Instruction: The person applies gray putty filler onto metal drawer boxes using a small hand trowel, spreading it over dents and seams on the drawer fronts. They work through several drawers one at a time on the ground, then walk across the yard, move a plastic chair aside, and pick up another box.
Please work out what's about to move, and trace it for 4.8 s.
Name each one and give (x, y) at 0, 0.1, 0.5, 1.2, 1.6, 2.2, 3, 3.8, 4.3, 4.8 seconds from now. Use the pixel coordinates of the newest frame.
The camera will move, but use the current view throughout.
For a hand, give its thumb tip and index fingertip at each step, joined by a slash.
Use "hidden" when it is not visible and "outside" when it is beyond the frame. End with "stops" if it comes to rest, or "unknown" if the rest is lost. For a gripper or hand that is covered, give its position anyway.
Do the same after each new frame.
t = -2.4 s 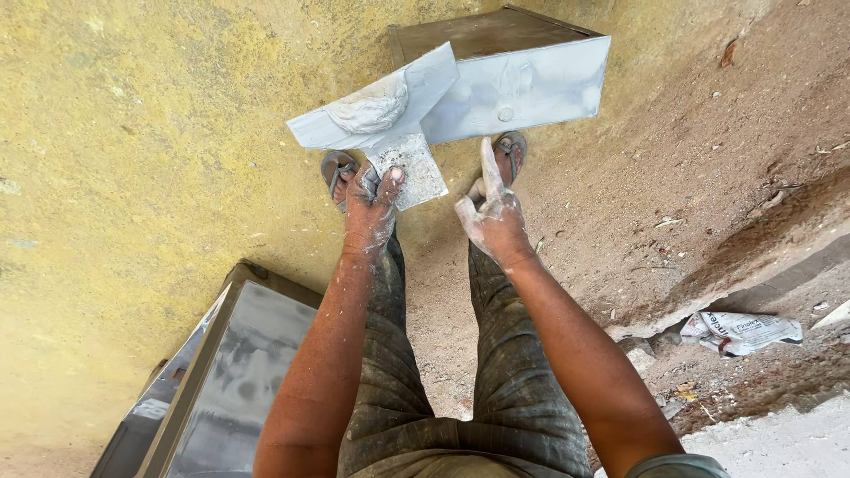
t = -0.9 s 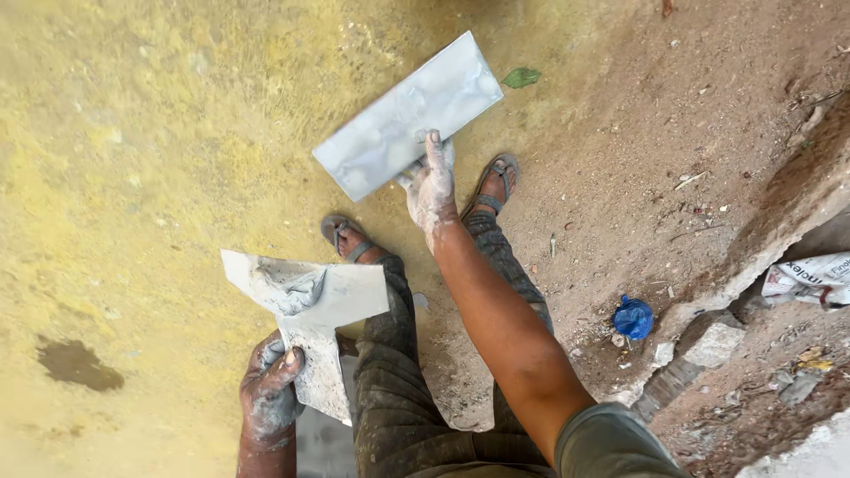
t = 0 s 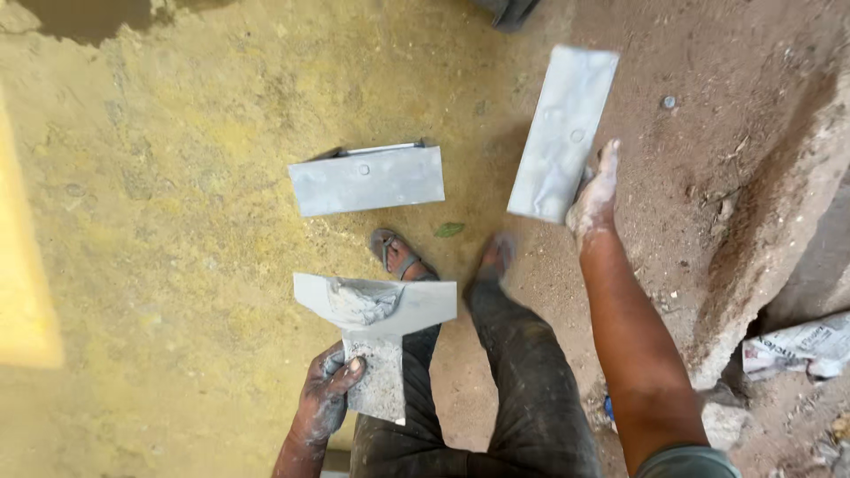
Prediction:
metal drawer with mottled gray front: (560, 134) (571, 122) (584, 129) (566, 125) stops
metal drawer with gray front: (367, 178) (367, 178) (367, 178) (367, 178) (371, 175) (445, 149) (434, 154) stops
putty scrapers with gray filler: (371, 327) (374, 328) (403, 297) (357, 293) (301, 338) (328, 327) (324, 363) (199, 63) outside outside
left hand: (360, 360)/(371, 336) (364, 355)/(376, 335) (399, 333)/(407, 319) (357, 333)/(364, 315) (311, 376)/(316, 357) (331, 362)/(343, 344) (347, 405)/(349, 379) (170, 143)/(219, 117) outside outside
right hand: (624, 128)/(575, 128) (631, 122)/(596, 124) (636, 119)/(595, 129) (493, 201)/(526, 135) (391, 212)/(359, 145) (432, 187)/(494, 120) (484, 359)/(476, 330) (217, 108)/(203, 75) outside outside

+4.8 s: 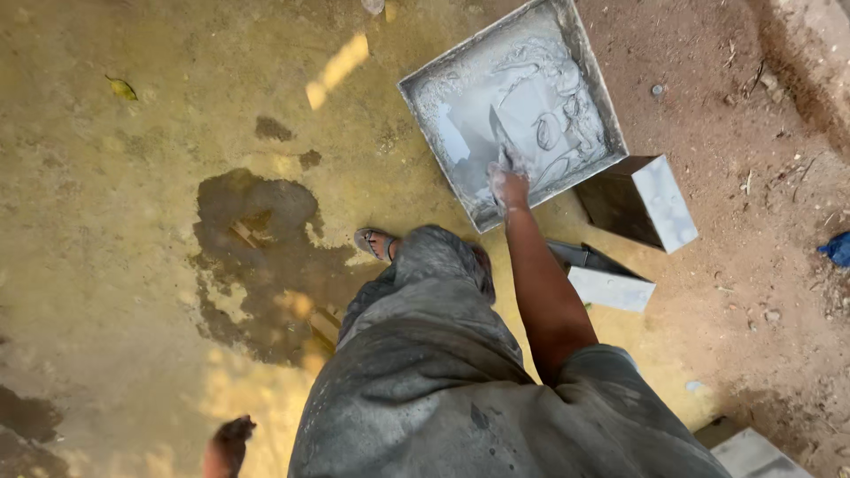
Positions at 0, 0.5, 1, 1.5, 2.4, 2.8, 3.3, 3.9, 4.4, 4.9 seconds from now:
left hand: (258, 404)/(262, 407) (67, 139)/(76, 140) (1, 145)/(18, 160) outside outside outside unknown
right hand: (492, 154)/(498, 141) (367, 113)/(396, 64) outside outside outside outside outside unknown

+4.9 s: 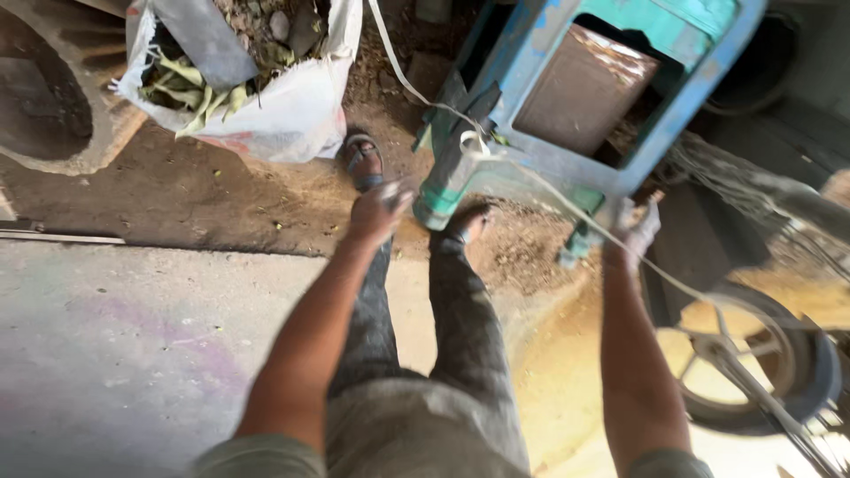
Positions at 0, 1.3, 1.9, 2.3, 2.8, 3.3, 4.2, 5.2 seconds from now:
stacked green plastic stools: (584, 113) (528, 220) (389, 309) (382, 298) (361, 283) (340, 264) (340, 283) (344, 267)
brown square metal tin: (582, 90) (515, 264) (372, 344) (378, 325) (354, 271) (327, 263) (335, 270) (562, 376)
left hand: (406, 193)/(398, 184) (392, 277)/(398, 267) (287, 365)/(314, 365) (289, 326)/(310, 329) (233, 312)/(261, 312) (251, 320)/(273, 315) (287, 348)/(286, 335) (304, 323)/(297, 327)
right hand: (620, 184)/(649, 179) (660, 254)/(645, 263) (473, 292)/(484, 294) (453, 260)/(463, 277) (376, 346)/(389, 357) (405, 292)/(395, 270) (325, 281)/(308, 268) (607, 435)/(620, 419)

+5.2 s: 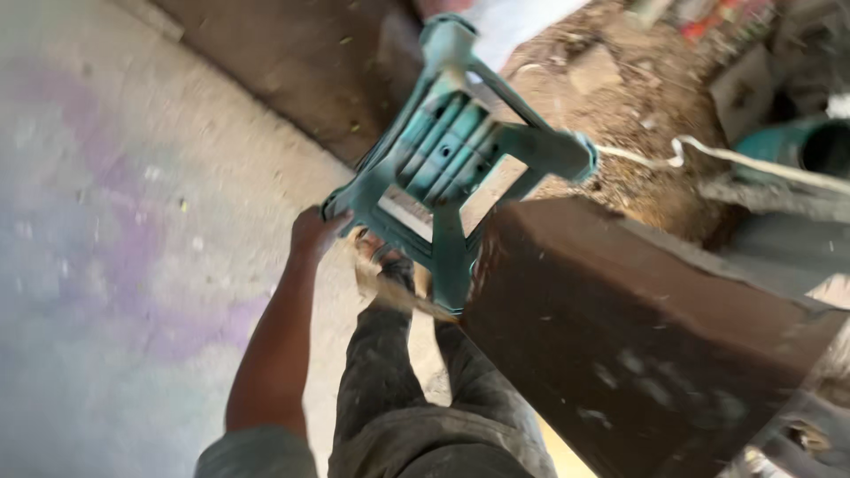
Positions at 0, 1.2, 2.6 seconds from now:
stacked green plastic stools: (454, 162) (618, 228) (782, 159)
brown square metal tin: (651, 345) (519, 449) outside
left hand: (354, 213)/(331, 222) (508, 178)/(500, 182) (553, 285)/(544, 247)
right hand: (701, 411)/(710, 402) (527, 434)/(528, 432) outside

